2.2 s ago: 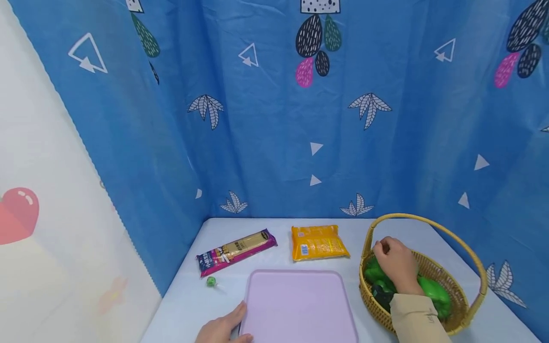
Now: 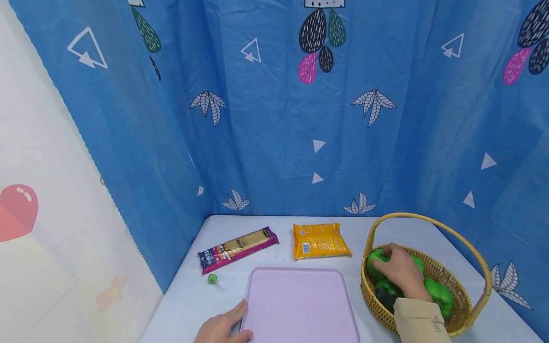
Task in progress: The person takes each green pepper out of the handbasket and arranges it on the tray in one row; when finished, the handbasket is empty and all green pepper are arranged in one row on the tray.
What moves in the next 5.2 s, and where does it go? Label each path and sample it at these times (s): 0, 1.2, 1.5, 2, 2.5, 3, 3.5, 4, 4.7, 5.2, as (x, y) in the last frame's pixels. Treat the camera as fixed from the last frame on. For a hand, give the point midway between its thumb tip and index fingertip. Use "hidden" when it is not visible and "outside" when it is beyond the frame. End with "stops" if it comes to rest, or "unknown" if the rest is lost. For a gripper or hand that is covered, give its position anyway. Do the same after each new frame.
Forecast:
green bell pepper: (378, 264) (297, 267) (265, 268) stops
right hand: (379, 260) (296, 270) (262, 273) (257, 273) (257, 267) (265, 256) (357, 238) (375, 271) (375, 281) (380, 270)

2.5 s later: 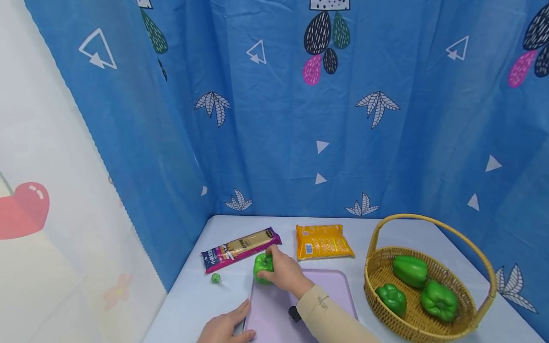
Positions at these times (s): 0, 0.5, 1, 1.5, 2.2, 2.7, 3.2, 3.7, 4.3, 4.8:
dark green bell pepper: (391, 300) (391, 300) (391, 300) (391, 300) (389, 295) (389, 292) (389, 293) (387, 284) stops
right hand: (260, 267) (268, 256) (361, 239) (378, 272) (379, 282) (383, 271) (379, 278) (381, 272) stops

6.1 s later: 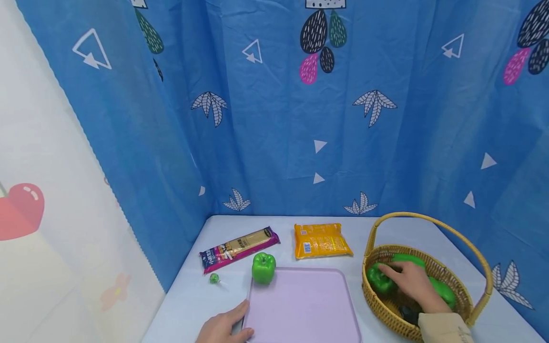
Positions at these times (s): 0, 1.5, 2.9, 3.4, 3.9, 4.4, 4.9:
dark green bell pepper: (381, 277) (383, 271) (289, 271) stops
green bell pepper: (410, 261) (410, 261) (410, 261) (410, 261) (410, 261) (405, 266) (394, 266)
right hand: (384, 268) (384, 273) (285, 274) (306, 255) (393, 242) (410, 255) (405, 261)

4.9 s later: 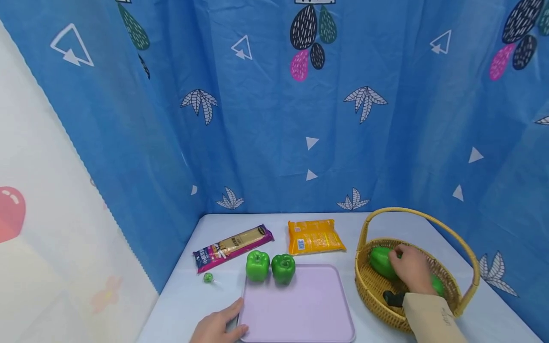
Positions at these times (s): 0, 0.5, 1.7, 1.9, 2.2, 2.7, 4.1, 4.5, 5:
green bell pepper: (384, 261) (374, 268) (377, 265) (377, 265) (371, 268) (375, 265) (376, 260) (376, 260) (374, 251)
right hand: (396, 255) (377, 260) (376, 261) (376, 261) (374, 258) (382, 255) (375, 261) (376, 260) (376, 249)

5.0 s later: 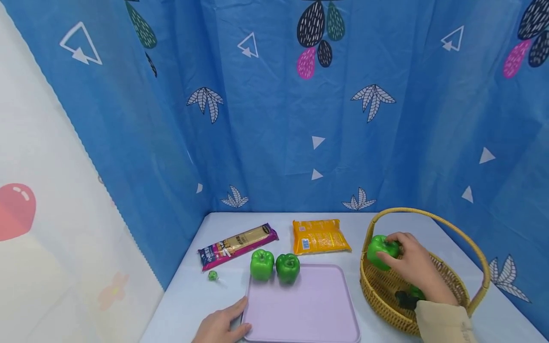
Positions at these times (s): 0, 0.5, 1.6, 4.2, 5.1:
green bell pepper: (382, 252) (327, 265) (313, 268) stops
green bell pepper: (422, 293) (422, 293) (422, 293) (414, 288) (402, 280)
right hand: (383, 251) (327, 265) (310, 270) (407, 272) (399, 262)

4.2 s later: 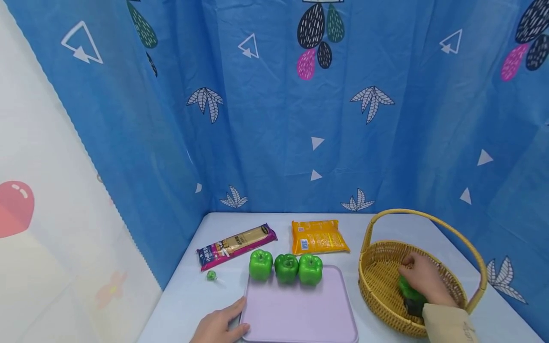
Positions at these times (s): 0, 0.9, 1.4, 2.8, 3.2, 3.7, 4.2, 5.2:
green bell pepper: (412, 288) (400, 280) (392, 275) (389, 272) (387, 272) (386, 273) (388, 271) (339, 267)
right hand: (406, 272) (397, 262) (392, 264) (398, 262) (392, 262) (393, 263) (384, 269) (338, 270)

